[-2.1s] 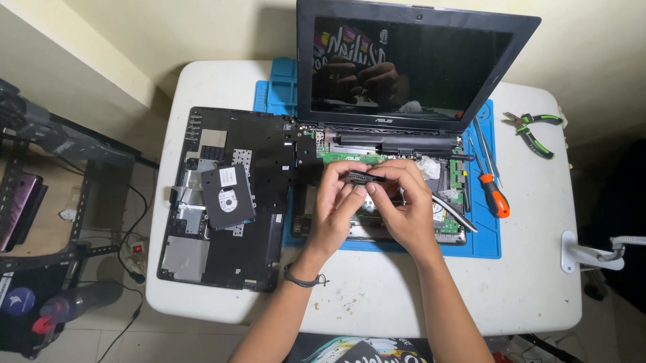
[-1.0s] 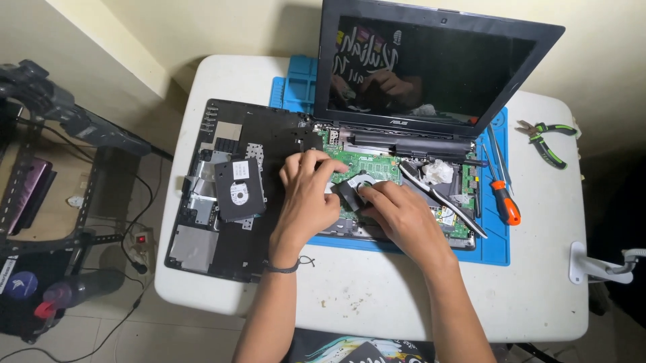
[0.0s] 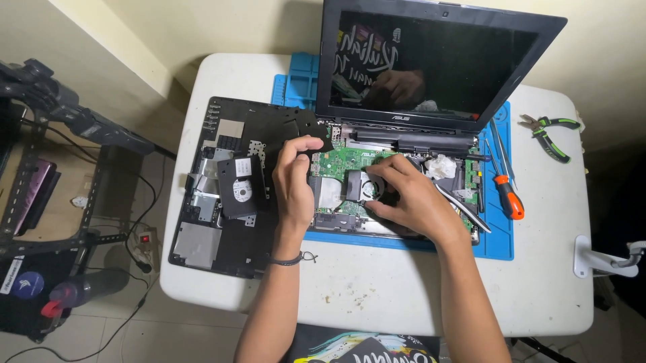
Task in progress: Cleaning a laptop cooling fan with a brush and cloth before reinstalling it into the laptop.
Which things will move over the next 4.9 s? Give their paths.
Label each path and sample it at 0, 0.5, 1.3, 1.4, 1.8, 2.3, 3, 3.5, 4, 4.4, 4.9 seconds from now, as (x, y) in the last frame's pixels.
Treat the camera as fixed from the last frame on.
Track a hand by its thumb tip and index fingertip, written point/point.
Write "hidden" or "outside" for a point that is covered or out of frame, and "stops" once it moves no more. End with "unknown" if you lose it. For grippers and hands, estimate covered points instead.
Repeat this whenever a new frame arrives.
laptop cooling fan: (364, 187) (332, 187) (332, 192) stops
left hand: (304, 159)/(320, 147) (295, 157)/(324, 151) (309, 161)/(320, 156) (308, 164)/(322, 162) (322, 181)/(330, 172) (322, 184)/(331, 177) stops
right hand: (371, 208)/(367, 172) (337, 204)/(334, 171) (349, 186)/(341, 170) (349, 186)/(341, 175) (353, 181)/(347, 173) (347, 185)/(343, 181) (353, 185)/(348, 181) (344, 186)/(345, 181) (334, 200)/(343, 179) (335, 201)/(345, 179) (351, 190)/(347, 180)

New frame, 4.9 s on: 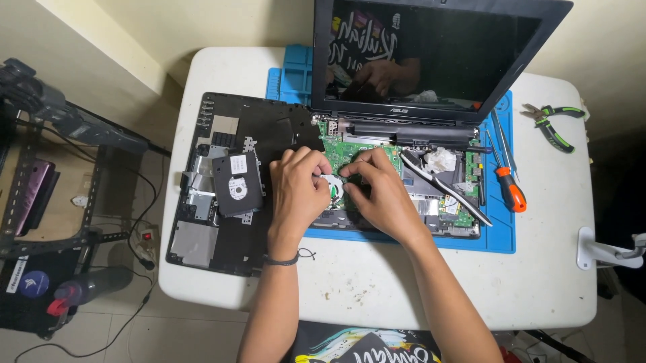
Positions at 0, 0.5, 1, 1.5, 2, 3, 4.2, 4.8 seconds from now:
left hand: (316, 181)/(325, 177) (317, 181)/(326, 176) (313, 171)/(324, 170) (291, 166)/(306, 162) (313, 171)/(327, 171) (322, 169)/(337, 168) (316, 172)/(330, 162) (319, 171)/(334, 162)
right hand: (348, 186)/(344, 175) (339, 189)/(341, 175) (343, 185)/(342, 175) (340, 188)/(335, 182) (392, 167)/(379, 161) (440, 163)/(431, 151) (439, 182)/(437, 179) (489, 171)/(484, 158)

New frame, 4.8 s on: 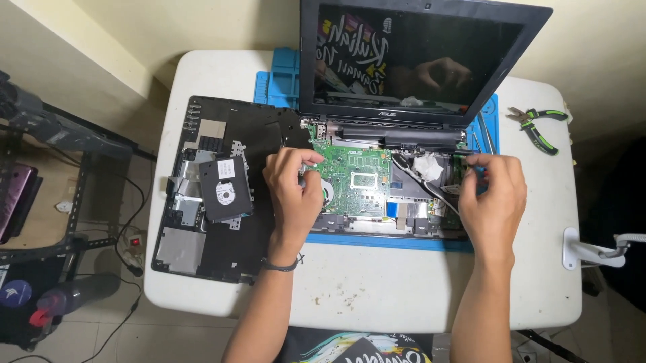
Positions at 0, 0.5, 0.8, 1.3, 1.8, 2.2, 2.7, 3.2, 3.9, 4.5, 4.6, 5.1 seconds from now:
thin black screwdriver with blue cap: (437, 150) (437, 150) (437, 150) (437, 150) (437, 150) (435, 150) (445, 149) (415, 161) (417, 166) stops
left hand: (307, 175)/(322, 166) (312, 175)/(326, 166) (312, 176)/(326, 166) (311, 176)/(327, 167) (311, 176)/(325, 166) (311, 176)/(325, 167) (337, 169)/(333, 157) (351, 171)/(354, 161) (354, 178)/(356, 166) (349, 175)/(359, 174) stops
right hand: (476, 173)/(471, 161) (449, 153)/(456, 136) (454, 139)/(465, 136) (455, 136)/(459, 127) (451, 140)/(463, 133) (449, 156)/(452, 151) (463, 148)/(457, 151) (440, 159)/(434, 157) (442, 170)/(447, 166) (438, 172)/(442, 170) stops

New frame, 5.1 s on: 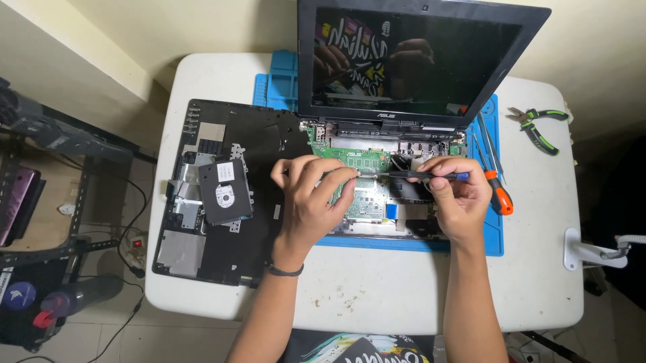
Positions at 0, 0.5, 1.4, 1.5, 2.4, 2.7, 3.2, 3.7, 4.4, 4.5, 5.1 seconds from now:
thin black screwdriver with blue cap: (415, 175) (415, 176) (436, 167) (441, 168) (445, 167) (449, 170) (452, 172) (453, 173) (455, 178) (447, 183) (416, 187)
left hand: (351, 177)/(354, 176) (350, 181)/(355, 179) (340, 171)/(340, 175) (336, 167)/(337, 172) (338, 168)/(333, 167) (339, 169)/(335, 166) (341, 170)/(337, 167) (341, 169)/(340, 168) (301, 182)/(326, 167) (297, 181)/(323, 174) (310, 175)/(326, 185)
right hand: (436, 177)/(438, 174) (437, 175)/(439, 173) (498, 168)/(487, 162) (512, 170)/(497, 163) (514, 163)/(500, 164) (517, 166)/(504, 165) (520, 169)/(508, 169) (522, 173)/(511, 171) (526, 177)/(517, 174) (509, 182)/(506, 178) (462, 190)/(458, 184)

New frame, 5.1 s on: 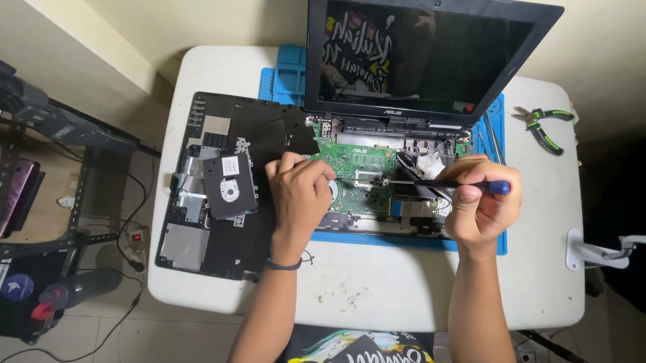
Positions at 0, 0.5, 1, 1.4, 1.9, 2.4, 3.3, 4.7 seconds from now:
thin black screwdriver with blue cap: (424, 184) (401, 161) (379, 144) (384, 129) (383, 120) (386, 120) (402, 125) (465, 143)
left hand: (316, 171)/(331, 181) (314, 174)/(332, 181) (312, 175)/(333, 179) (310, 177)/(331, 182) (309, 177)/(332, 182) (309, 178)/(331, 181) (310, 177)/(331, 181) (312, 171)/(331, 167)
right hand: (471, 188)/(466, 181) (395, 151)/(395, 115) (358, 141)/(361, 112) (370, 109)/(377, 83) (384, 91)/(381, 55) (375, 89)/(380, 64) (393, 91)/(398, 67) (494, 141)/(504, 137)

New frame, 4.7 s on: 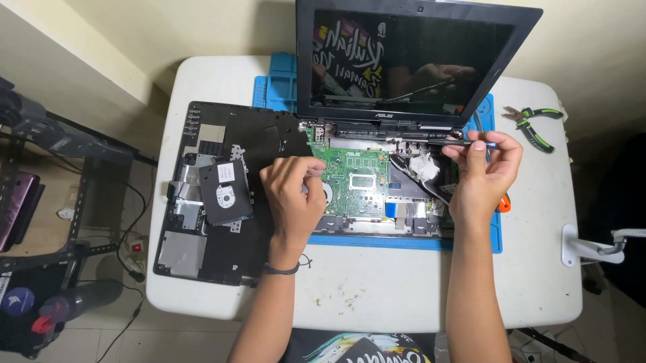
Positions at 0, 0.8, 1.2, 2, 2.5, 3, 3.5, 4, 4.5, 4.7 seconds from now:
thin black screwdriver with blue cap: (444, 142) (417, 145) (420, 149) stops
black plastic shield sheet with cutouts: (274, 142) (269, 140) (281, 140) (374, 159) (359, 172) (363, 165) (368, 165) (364, 174) (361, 186) (367, 178)
crumpled white tissue: (424, 167) (424, 167) (424, 169) (422, 171) (414, 168) (343, 191) (331, 197) (355, 174) (369, 150) (399, 153)
left hand: (305, 175)/(324, 171) (309, 169)/(306, 146) (306, 156)/(317, 148) (338, 209)/(311, 155) (324, 186)/(340, 156) (332, 177)/(349, 159) (338, 168)/(349, 182) (350, 176)/(368, 161) (354, 170)/(367, 155) (347, 168)/(362, 156)
right hand: (483, 141)/(493, 137) (457, 153)/(462, 150) (416, 178)/(430, 160) (416, 168)/(406, 160) (397, 171)/(407, 162) (354, 203)/(339, 194) (339, 219)/(327, 191) (360, 183)/(355, 174) (378, 161)/(370, 146) (407, 160)/(399, 151)

